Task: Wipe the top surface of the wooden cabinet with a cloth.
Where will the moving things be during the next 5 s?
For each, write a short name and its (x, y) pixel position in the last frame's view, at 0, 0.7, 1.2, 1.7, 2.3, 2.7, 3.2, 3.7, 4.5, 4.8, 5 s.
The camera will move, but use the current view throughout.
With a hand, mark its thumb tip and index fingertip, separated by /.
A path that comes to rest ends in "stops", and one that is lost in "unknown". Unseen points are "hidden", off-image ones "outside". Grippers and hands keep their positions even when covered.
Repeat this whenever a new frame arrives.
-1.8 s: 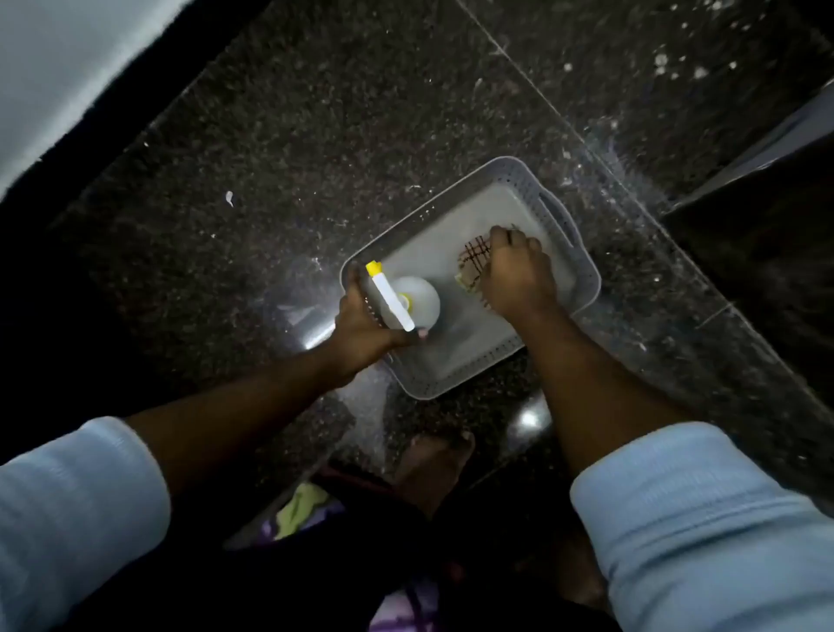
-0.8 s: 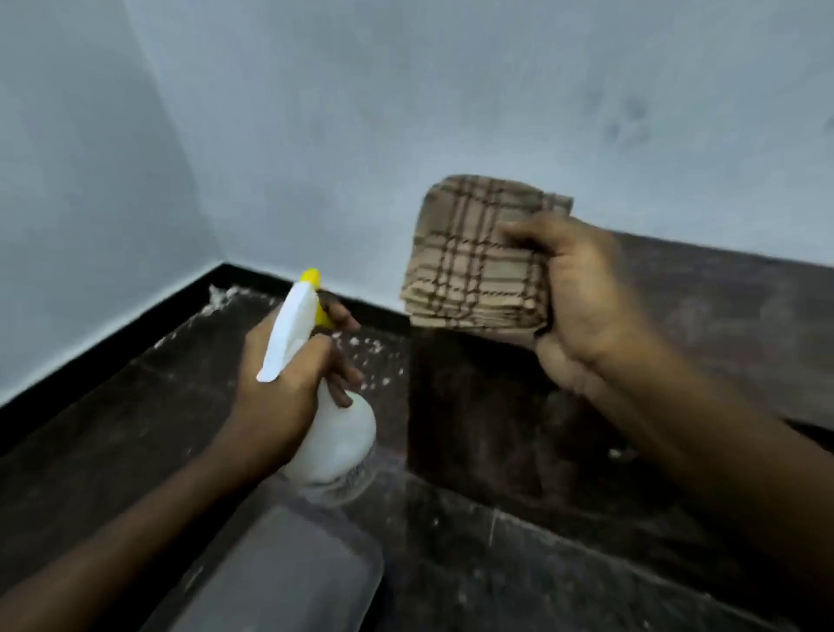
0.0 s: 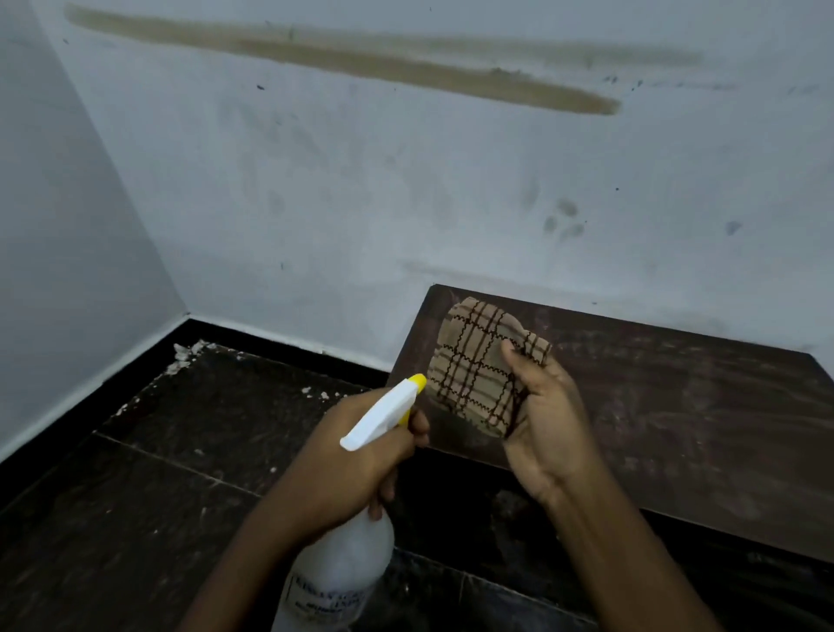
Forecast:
white spray bottle with yellow nozzle: (352, 534) (326, 567) (312, 555) (294, 527) (293, 506) (283, 486) (292, 477) (321, 422) (320, 413) (324, 412) (328, 413)
beige checked cloth: (480, 365) (497, 357) (461, 379) (458, 387) (474, 381) (463, 411) (439, 423) (471, 378) (462, 335) (491, 351) (474, 316)
left hand: (409, 438)/(424, 437) (379, 452)/(364, 464) (366, 447)/(359, 457) (342, 424)/(332, 434) (353, 422)/(363, 422) (333, 408)/(348, 399) (339, 395)/(345, 398) (388, 355)/(374, 369) (390, 355)/(373, 364) (387, 353)/(373, 363) (388, 353)/(382, 362)
right hand: (505, 347)/(497, 323) (511, 349)/(508, 321) (446, 404)/(439, 361) (435, 418)/(427, 370) (448, 410)/(444, 364) (459, 447)/(433, 403) (431, 468)/(411, 411) (441, 406)/(442, 365) (406, 353)/(432, 319) (460, 370)/(461, 338) (428, 333)/(441, 307)

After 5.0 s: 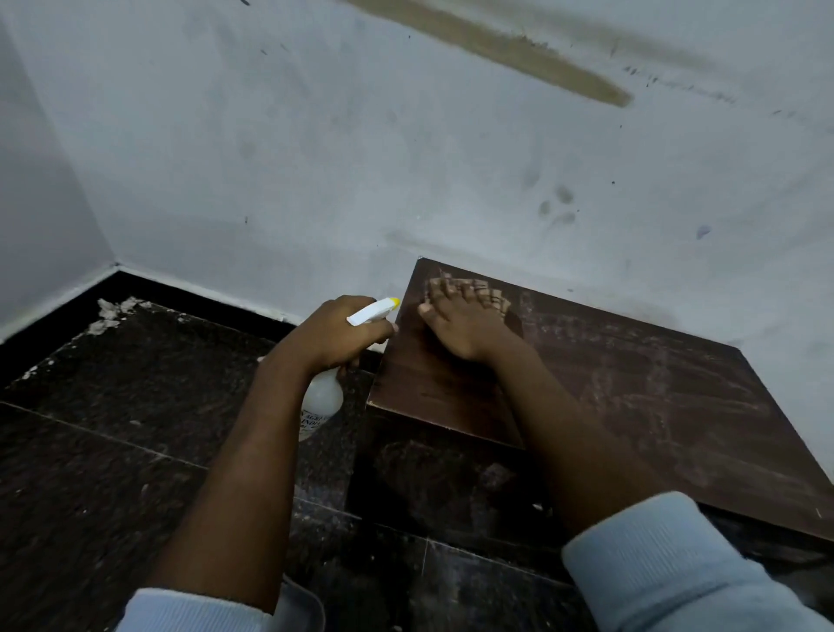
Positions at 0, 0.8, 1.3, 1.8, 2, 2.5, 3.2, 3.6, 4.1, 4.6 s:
white spray bottle with yellow nozzle: (322, 386) (334, 380) (350, 341) (334, 380) (336, 382) (326, 381) (317, 374) (316, 378) (314, 373) (368, 432)
beige checked cloth: (469, 295) (463, 327) (503, 316) (450, 269) (450, 297) (452, 259) (454, 270) (456, 269) (442, 327) (500, 430)
left hand: (391, 326)/(380, 335) (403, 305)/(374, 325) (426, 279)/(391, 301) (399, 304)/(367, 326) (395, 306)/(373, 326) (387, 300)/(362, 323) (372, 291)/(346, 314) (372, 294)/(343, 316) (380, 289)/(342, 312) (468, 335)/(431, 358)
right hand: (424, 308)/(434, 282) (432, 356)/(430, 317) (461, 325)/(476, 298) (410, 285)/(420, 257) (426, 324)/(422, 288) (404, 276)/(424, 249) (399, 285)/(426, 256) (403, 291)/(424, 261) (379, 363)/(401, 309) (494, 458)/(469, 412)

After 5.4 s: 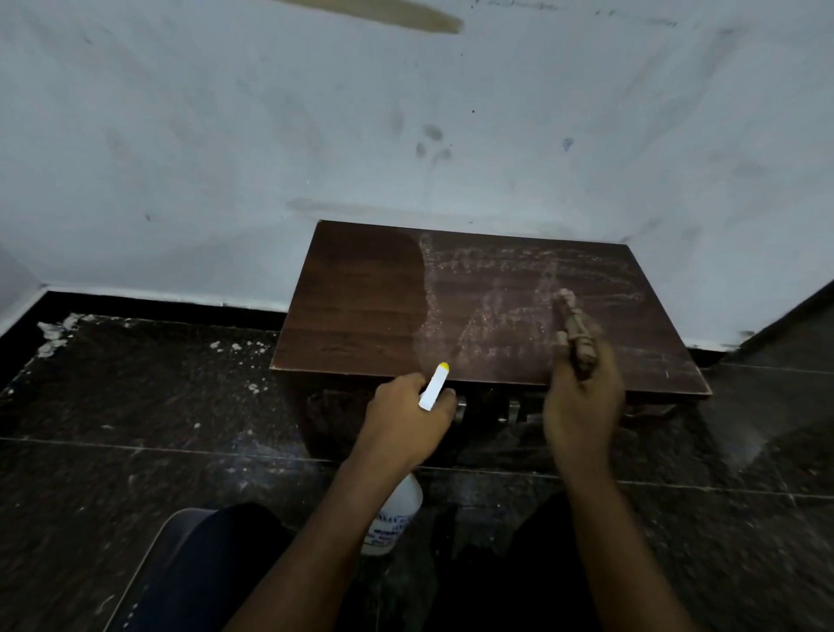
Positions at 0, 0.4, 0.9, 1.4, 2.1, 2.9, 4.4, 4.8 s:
white spray bottle with yellow nozzle: (403, 493) (399, 505) (391, 494) (384, 488) (447, 478) (500, 481) (525, 446) (546, 392)
beige checked cloth: (577, 336) (462, 345) (479, 341) (488, 331) (544, 361) (644, 350) (683, 365) (686, 369)
left hand: (446, 389)/(422, 414) (430, 405)/(414, 426) (411, 394)/(399, 418) (402, 386)/(388, 407) (484, 381)/(464, 401) (542, 394)/(522, 407) (592, 367)/(567, 383) (625, 336)/(605, 347)
right hand: (563, 339)/(571, 314) (436, 382)/(427, 343) (447, 384)/(443, 340) (465, 353)/(450, 326) (514, 391)/(500, 354) (588, 348)/(603, 321) (646, 359)/(653, 338) (627, 376)/(645, 340)

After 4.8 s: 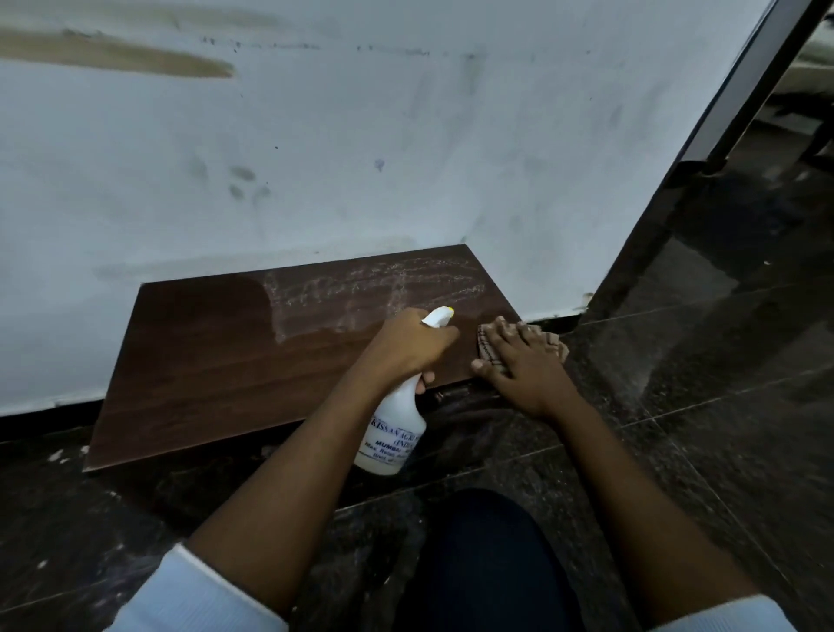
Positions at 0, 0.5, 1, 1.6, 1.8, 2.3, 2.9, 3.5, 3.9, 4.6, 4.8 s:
white spray bottle with yellow nozzle: (400, 401) (385, 380) (337, 358) (267, 345) (255, 341) (221, 348) (168, 361) (104, 376) (110, 360) (21, 417) outside
beige checked cloth: (521, 343) (505, 305) (492, 298) (469, 287) (431, 313) (365, 303) (342, 325) (363, 301) (279, 367) (373, 305) (280, 321)
left hand: (452, 329)/(443, 343) (439, 311)/(431, 318) (397, 301)/(395, 312) (340, 296)/(345, 296) (328, 298)/(323, 311) (307, 302)/(301, 310) (250, 300)/(251, 314) (198, 307)/(202, 314) (197, 290)/(201, 302) (116, 326)/(125, 324) (70, 330)/(80, 324)
right hand: (477, 363)/(487, 326) (476, 310)/(490, 289) (458, 307)/(462, 285) (429, 295)/(449, 272) (400, 331)/(407, 298) (325, 323)/(338, 291) (307, 356)/(312, 316) (324, 321)/(336, 290) (243, 409)/(244, 369) (328, 321)/(347, 292) (227, 346)/(250, 309)

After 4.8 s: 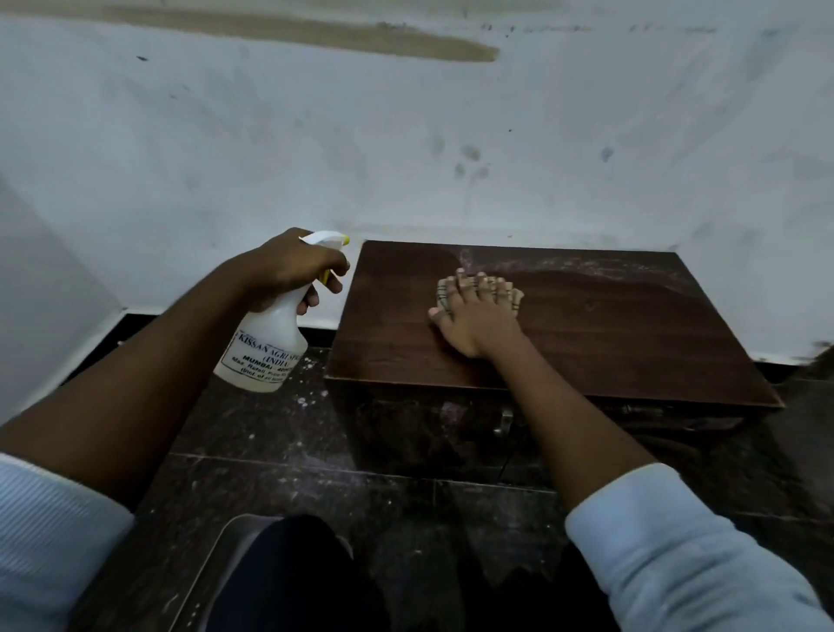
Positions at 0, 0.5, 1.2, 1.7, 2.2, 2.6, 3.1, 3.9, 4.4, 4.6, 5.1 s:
white spray bottle with yellow nozzle: (275, 322) (323, 311) (504, 301) (536, 292) (484, 298) (461, 306) (455, 308) (405, 313) (400, 314) (387, 313) (344, 314)
beige checked cloth: (478, 295) (419, 343) (719, 338) (709, 315) (675, 265) (610, 286) (605, 258) (567, 283) (553, 252) (501, 267) (458, 269)
left hand: (344, 267)/(345, 264) (397, 254)/(394, 261) (580, 266)/(568, 276) (612, 260)/(587, 272) (568, 255)/(540, 267) (537, 258)/(513, 274) (530, 263)/(512, 275) (473, 266)/(462, 278) (467, 264)/(458, 274) (454, 263)/(443, 273) (407, 258)/(398, 268)
right hand: (433, 307)/(451, 279) (379, 375)/(384, 334) (672, 342)/(687, 313) (672, 316)/(689, 293) (631, 262)/(655, 249) (580, 291)/(585, 267) (575, 263)/(587, 246) (549, 292)/(548, 267) (525, 258)/(538, 243) (482, 280)/(480, 259) (445, 282)/(442, 260)

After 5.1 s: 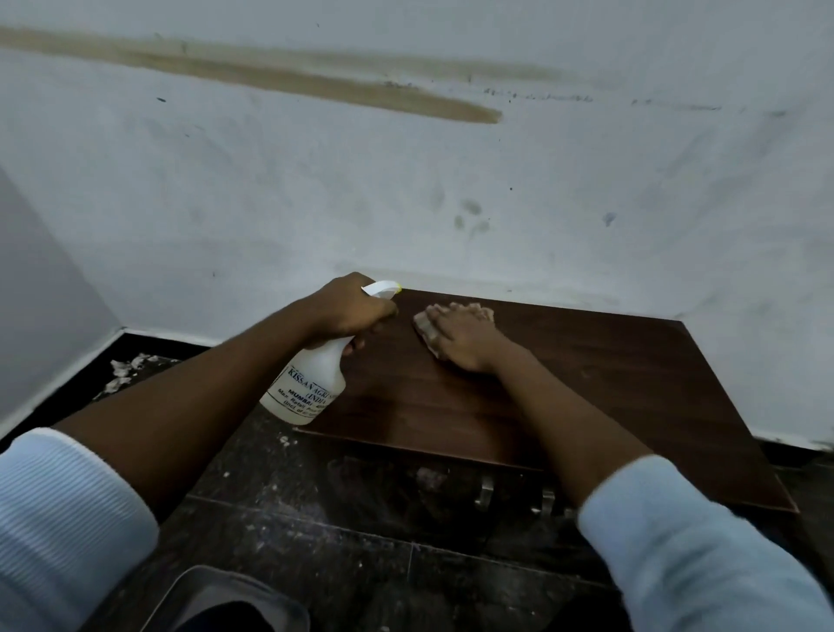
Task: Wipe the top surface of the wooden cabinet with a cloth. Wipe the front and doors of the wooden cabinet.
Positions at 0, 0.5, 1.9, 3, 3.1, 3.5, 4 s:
white spray bottle with yellow nozzle: (319, 364) (284, 377) (465, 441) (318, 535) (294, 542) (237, 562) (259, 590)
beige checked cloth: (451, 321) (418, 287) (672, 330) (439, 315) (418, 304) (350, 336) (365, 418)
left hand: (392, 309)/(381, 319) (350, 319)/(340, 329) (563, 384)/(536, 394) (351, 426)/(348, 442) (324, 430)/(325, 446) (260, 457)/(263, 469) (312, 482)/(312, 498)
right hand: (435, 333)/(436, 309) (391, 295)/(401, 278) (640, 329)/(654, 312) (398, 325)/(420, 297) (373, 315)/(398, 289) (301, 359)/(321, 326) (353, 457)/(346, 404)

